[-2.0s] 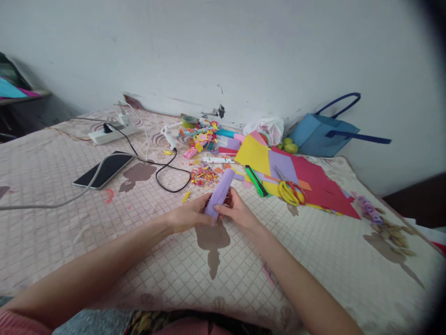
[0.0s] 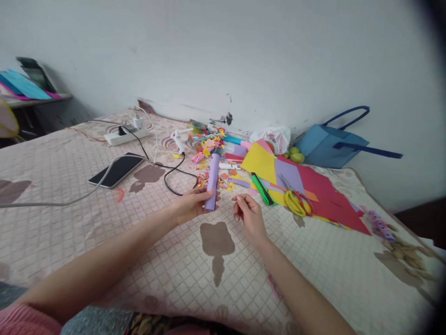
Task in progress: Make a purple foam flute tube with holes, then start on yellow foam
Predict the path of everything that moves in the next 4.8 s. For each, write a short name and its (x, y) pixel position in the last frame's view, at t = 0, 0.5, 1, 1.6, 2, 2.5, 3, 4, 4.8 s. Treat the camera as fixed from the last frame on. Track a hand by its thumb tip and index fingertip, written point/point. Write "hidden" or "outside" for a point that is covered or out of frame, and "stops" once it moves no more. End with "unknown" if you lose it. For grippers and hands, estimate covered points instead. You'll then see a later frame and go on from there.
purple foam flute tube: (212, 182) (217, 187) (224, 185) (222, 196) (227, 218) (224, 220) (225, 220) (220, 211) (205, 184)
left hand: (215, 193)/(217, 189) (221, 201)/(222, 196) (220, 209)/(218, 190) (224, 212)/(227, 207) (229, 232)/(232, 228) (229, 224)/(232, 224) (229, 227)/(229, 227) (225, 210)/(227, 217) (208, 184)/(212, 185)
right hand: (238, 196)/(234, 202) (242, 195)/(235, 202) (238, 197)/(233, 201) (240, 195)/(238, 200) (246, 192)/(242, 194) (241, 195)/(238, 194) (240, 196)/(238, 195) (248, 192)/(247, 193) (224, 206)/(222, 210)

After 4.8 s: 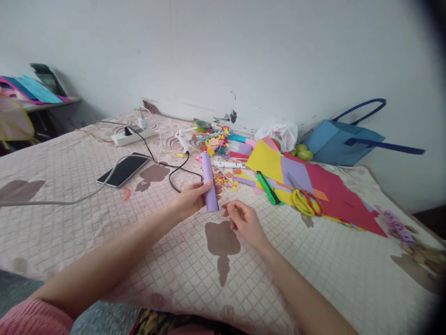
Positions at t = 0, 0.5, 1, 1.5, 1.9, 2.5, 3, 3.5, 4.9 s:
purple foam flute tube: (209, 182) (217, 183) (200, 167) (183, 163) (163, 158) (152, 153) (168, 168) stops
white hot glue gun: (182, 140) (182, 140) (182, 140) (182, 140) (182, 140) (188, 135) (201, 178) (197, 177) (192, 182)
left hand: (212, 183)/(216, 184) (224, 198)/(223, 191) (204, 178)/(208, 173) (178, 171)/(187, 166) (162, 163)/(168, 161) (151, 156)/(159, 159) (165, 170)/(171, 172) stops
right hand: (229, 205)/(227, 210) (218, 210)/(221, 217) (236, 198)/(232, 204) (214, 180)/(211, 173) (189, 151)/(193, 147) (183, 145)/(185, 147) (198, 190)/(199, 187) (194, 188)/(195, 186) (190, 192)/(190, 190)

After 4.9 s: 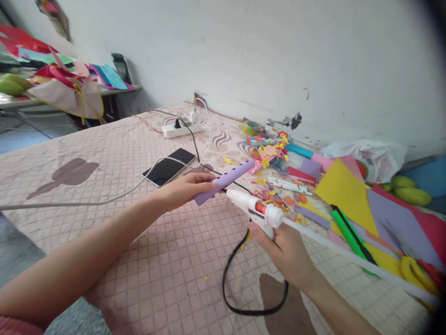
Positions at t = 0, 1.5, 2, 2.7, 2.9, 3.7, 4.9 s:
purple foam flute tube: (225, 181) (221, 175) (221, 174) (220, 172) (218, 171) (197, 152) (300, 232)
white hot glue gun: (254, 208) (245, 216) (243, 216) (240, 221) (240, 221) (230, 138) (232, 143)
left hand: (219, 186)/(226, 183) (220, 181)/(226, 183) (219, 181)/(224, 181) (218, 180)/(223, 180) (216, 177)/(222, 178) (200, 158)/(203, 159) (293, 241)/(304, 244)
right hand: (251, 223)/(247, 217) (243, 231)/(242, 233) (241, 234)/(240, 234) (239, 236)/(239, 240) (239, 238)/(238, 239) (221, 145)/(225, 142) (317, 232)/(303, 230)

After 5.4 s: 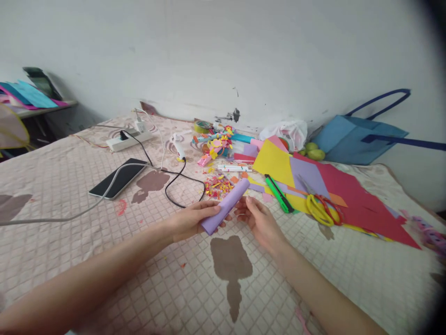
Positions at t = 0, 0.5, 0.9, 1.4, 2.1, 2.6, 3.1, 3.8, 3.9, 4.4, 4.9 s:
purple foam flute tube: (226, 206) (223, 220) stops
left hand: (223, 209)/(227, 209) (220, 224)/(226, 222) (222, 224)/(225, 219) (223, 226)/(225, 222) (221, 219)/(223, 217) (220, 223)/(223, 218) (214, 229)/(220, 219) (208, 230)/(223, 216) (208, 228)/(225, 222) (218, 230)/(227, 226) (218, 228)/(226, 224)
right hand: (248, 197)/(241, 204) (239, 225)/(227, 217) (235, 226)/(225, 220) (236, 229)/(224, 222) (239, 234)/(222, 226) (240, 235)/(223, 229) (239, 236)/(223, 230) (241, 235)/(223, 226) (242, 234)/(225, 223) (239, 235)/(223, 228) (240, 237)/(223, 230)

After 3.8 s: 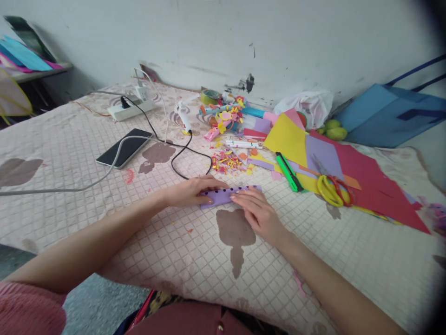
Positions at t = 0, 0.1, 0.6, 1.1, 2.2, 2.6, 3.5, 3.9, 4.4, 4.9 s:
purple foam flute tube: (229, 196) (229, 196) (230, 196) (230, 196) (230, 195) (228, 195) (230, 187) (230, 187) (233, 189) (233, 191)
left hand: (214, 201)/(230, 190) (214, 200)/(232, 195) (224, 202)/(233, 199) (224, 200)/(233, 197) (224, 199)/(232, 193) (223, 197)/(232, 191) (235, 196)/(227, 176) (235, 195)/(229, 182) (233, 191)/(232, 178) (231, 183)/(233, 177)
right hand: (246, 208)/(230, 199) (248, 207)/(232, 196) (245, 208)/(229, 201) (245, 210)/(229, 202) (249, 204)/(234, 195) (237, 203)/(235, 183) (236, 199)/(238, 184) stops

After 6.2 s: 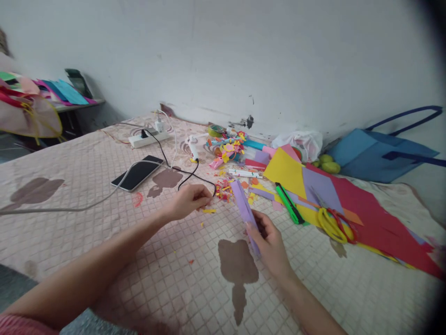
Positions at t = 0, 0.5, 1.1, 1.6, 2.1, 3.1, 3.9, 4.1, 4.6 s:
purple foam flute tube: (246, 216) (253, 210) (274, 205) (260, 209) (249, 217) (238, 271) (224, 276) (225, 271) (231, 270)
left hand: (216, 202)/(212, 203) (206, 211)/(206, 214) (223, 182)/(226, 184) (252, 199)/(251, 188) (248, 205)/(245, 194) (254, 242)/(253, 232) (254, 254)/(255, 250) (252, 251)/(255, 246) (253, 255)/(260, 243)
right hand: (248, 222)/(247, 211) (255, 217)/(254, 209) (275, 211)/(273, 207) (263, 218)/(261, 208) (252, 226)/(250, 214) (268, 226)/(258, 222) (250, 235)/(252, 248) (262, 224)/(251, 240) (250, 236)/(248, 243)

